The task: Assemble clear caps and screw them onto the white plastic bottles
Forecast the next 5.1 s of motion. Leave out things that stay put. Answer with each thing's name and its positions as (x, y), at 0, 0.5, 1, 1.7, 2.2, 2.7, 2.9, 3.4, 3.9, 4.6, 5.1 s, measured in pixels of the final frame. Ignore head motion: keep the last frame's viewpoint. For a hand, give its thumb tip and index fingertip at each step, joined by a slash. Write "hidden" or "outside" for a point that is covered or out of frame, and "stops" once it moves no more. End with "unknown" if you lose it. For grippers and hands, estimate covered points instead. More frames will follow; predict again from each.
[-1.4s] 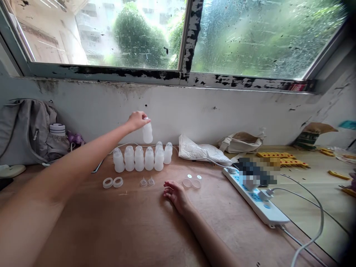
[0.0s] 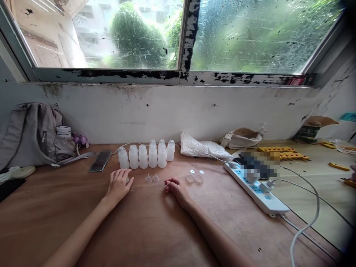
white screw collar ring: hidden (122, 181) (145, 188) (151, 190) (153, 189) (153, 194) (153, 195) (153, 197) (152, 196) (152, 192) (152, 193)
clear silicone nipple: (156, 178) (156, 178) (163, 181) (155, 190) (154, 189) (154, 194) (154, 195) (154, 197) (153, 197) (153, 192) (153, 193)
left hand: (132, 178)/(133, 172) (129, 183)/(129, 174) (148, 190)/(147, 183) (155, 193)/(152, 186) (153, 194)/(153, 185) (152, 191)/(155, 189) (153, 192)/(154, 191) (153, 194)/(153, 194) stops
right hand: (167, 182)/(166, 183) (160, 181)/(157, 177) (163, 182)/(161, 177) (160, 195)/(155, 187) (159, 187)/(156, 184) (155, 190)/(152, 190) (154, 191)/(152, 192) (154, 192)/(152, 194) (154, 193)/(152, 193) (155, 194)/(154, 192) (156, 195)/(154, 193)

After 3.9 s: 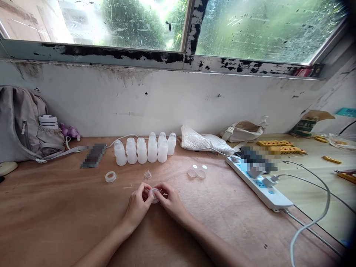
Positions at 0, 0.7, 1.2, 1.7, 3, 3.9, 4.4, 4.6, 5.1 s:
white screw collar ring: (154, 196) (154, 191) (154, 192) (155, 195) (154, 194) (151, 190) (157, 191) (158, 189) (164, 189)
clear silicone nipple: (154, 195) (154, 190) (154, 191) (155, 194) (154, 194) (156, 188) (160, 189) (162, 187) (166, 186)
left hand: (154, 191)/(152, 192) (154, 193)/(152, 188) (154, 193)/(152, 190) (154, 190)/(152, 195) (154, 193)/(153, 191) (148, 184)/(154, 182) (156, 187)/(159, 185) (152, 185)/(155, 184) (144, 173)/(146, 169)
right hand: (155, 191)/(154, 191) (156, 192)/(155, 190) (158, 193)/(156, 191) (156, 189)/(159, 194) (157, 192)/(156, 192) (158, 185)/(159, 187) (162, 182)/(164, 188) (164, 180)/(167, 189) (163, 182)/(169, 188)

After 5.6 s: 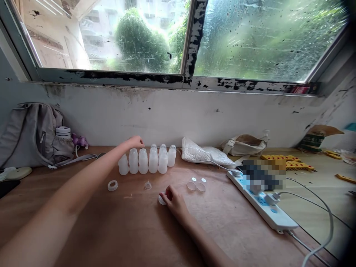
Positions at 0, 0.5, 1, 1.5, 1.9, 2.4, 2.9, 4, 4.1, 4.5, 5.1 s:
white plastic baby bottle: hidden hidden (152, 132) (151, 202) (157, 200) (153, 198) (150, 196) (147, 199) stops
white screw collar ring: (162, 200) (163, 200) (163, 199) (163, 199) (164, 187) (168, 185) (162, 192) (160, 191) (159, 191) (158, 193) (159, 198)
clear silicone nipple: hidden hidden hidden hidden (168, 187) (172, 186) (167, 190) (164, 189) (163, 190) (163, 192) (164, 198)
left hand: (146, 145)/(144, 146) (147, 148)/(146, 147) (151, 125)/(149, 121) (155, 199)/(158, 189) (161, 210)/(157, 191) (154, 206)/(150, 192) (151, 203)/(149, 190) (148, 194)/(147, 197) (148, 195)/(147, 197) (147, 197)/(147, 198) (148, 205)/(147, 195)
right hand: (163, 194)/(166, 197) (163, 195)/(167, 197) (163, 192)/(167, 196) (163, 192)/(168, 195) (170, 185)/(171, 187) (175, 182)/(175, 183) (170, 186)/(169, 187) (166, 190)/(165, 187) (165, 192)/(164, 187) (164, 192)/(162, 190) (164, 191)/(171, 202)

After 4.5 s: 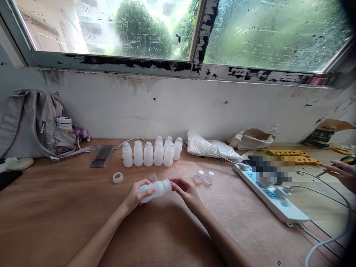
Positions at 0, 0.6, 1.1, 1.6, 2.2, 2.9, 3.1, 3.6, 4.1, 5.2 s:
white plastic baby bottle: (153, 191) (153, 192) (158, 191) (169, 202) (157, 189) (157, 188) (156, 187) (158, 192) (163, 206) (165, 196)
white screw collar ring: (166, 185) (167, 191) (170, 184) (179, 191) (167, 182) (166, 183) (166, 182) (169, 189) (177, 205) (166, 189)
clear silicone nipple: (171, 185) (172, 191) (175, 182) (174, 180) (172, 179) (172, 180) (172, 181) (175, 188) (184, 205) (167, 184)
clear dome cap: (198, 179) (198, 179) (198, 179) (198, 179) (198, 178) (175, 180) (174, 181) (177, 188) (186, 205) (167, 184)
left hand: (155, 189)/(154, 190) (156, 198)/(154, 187) (162, 197)/(159, 184) (170, 211)/(170, 197) (161, 196)/(155, 182) (155, 194)/(155, 181) (155, 194)/(155, 181) (157, 201)/(158, 185) (161, 216)/(165, 196) (168, 208)/(164, 196)
right hand: (172, 185)/(170, 182) (172, 183)/(179, 195) (170, 186)/(168, 185) (173, 184)/(175, 186) (198, 172)/(198, 164) (180, 177)/(177, 172) (179, 179)/(175, 174) (182, 175)/(177, 182) (177, 178)/(174, 195) (183, 176)/(180, 179)

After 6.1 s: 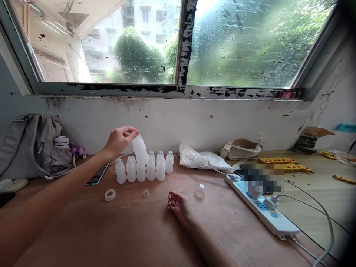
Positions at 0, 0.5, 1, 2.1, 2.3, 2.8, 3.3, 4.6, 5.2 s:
white plastic baby bottle: (140, 151) (141, 147) (141, 159) stops
white screw collar ring: (137, 142) (140, 141) hidden (140, 155) stops
white screw collar ring: (110, 195) (110, 195) (110, 195) (112, 195) (112, 195) (141, 186) (151, 193) (154, 190) (150, 194)
clear silicone nipple: (146, 194) (146, 194) (146, 194) (146, 194) (144, 191) (160, 187) (154, 192) (154, 189) (151, 190)
clear dome cap: (136, 137) hidden hidden (140, 153) stops
left hand: (139, 132)/(138, 134) (142, 136)/(141, 135) (144, 152)/(141, 152) (116, 194)/(115, 185) (115, 195)/(114, 188) (138, 180)/(147, 183) (153, 195)/(151, 183) (152, 196)/(151, 190) (147, 195)/(149, 191)
right hand: (171, 192)/(171, 193) (170, 193)/(169, 193) (168, 193)/(168, 195) (154, 204)/(147, 200) (147, 202)/(141, 194) (161, 186)/(161, 184) (154, 191)/(155, 190) (154, 190)/(157, 197) (154, 195)/(152, 192)

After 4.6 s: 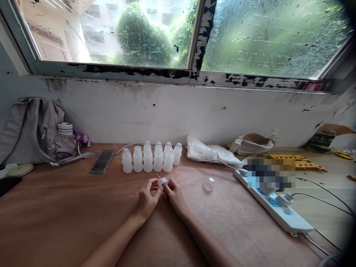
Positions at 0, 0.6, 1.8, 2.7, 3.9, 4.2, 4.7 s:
white screw collar ring: (163, 182) (159, 185) (158, 188) (161, 185) (159, 187) stops
clear silicone nipple: (163, 180) (160, 182) (158, 187) (161, 184) (159, 186) stops
left hand: (161, 187)/(160, 182) (156, 186)/(157, 183) (157, 185)/(155, 189) (160, 186)/(158, 183) (158, 187)/(157, 184) (159, 186)/(157, 189) (158, 182)/(155, 184)

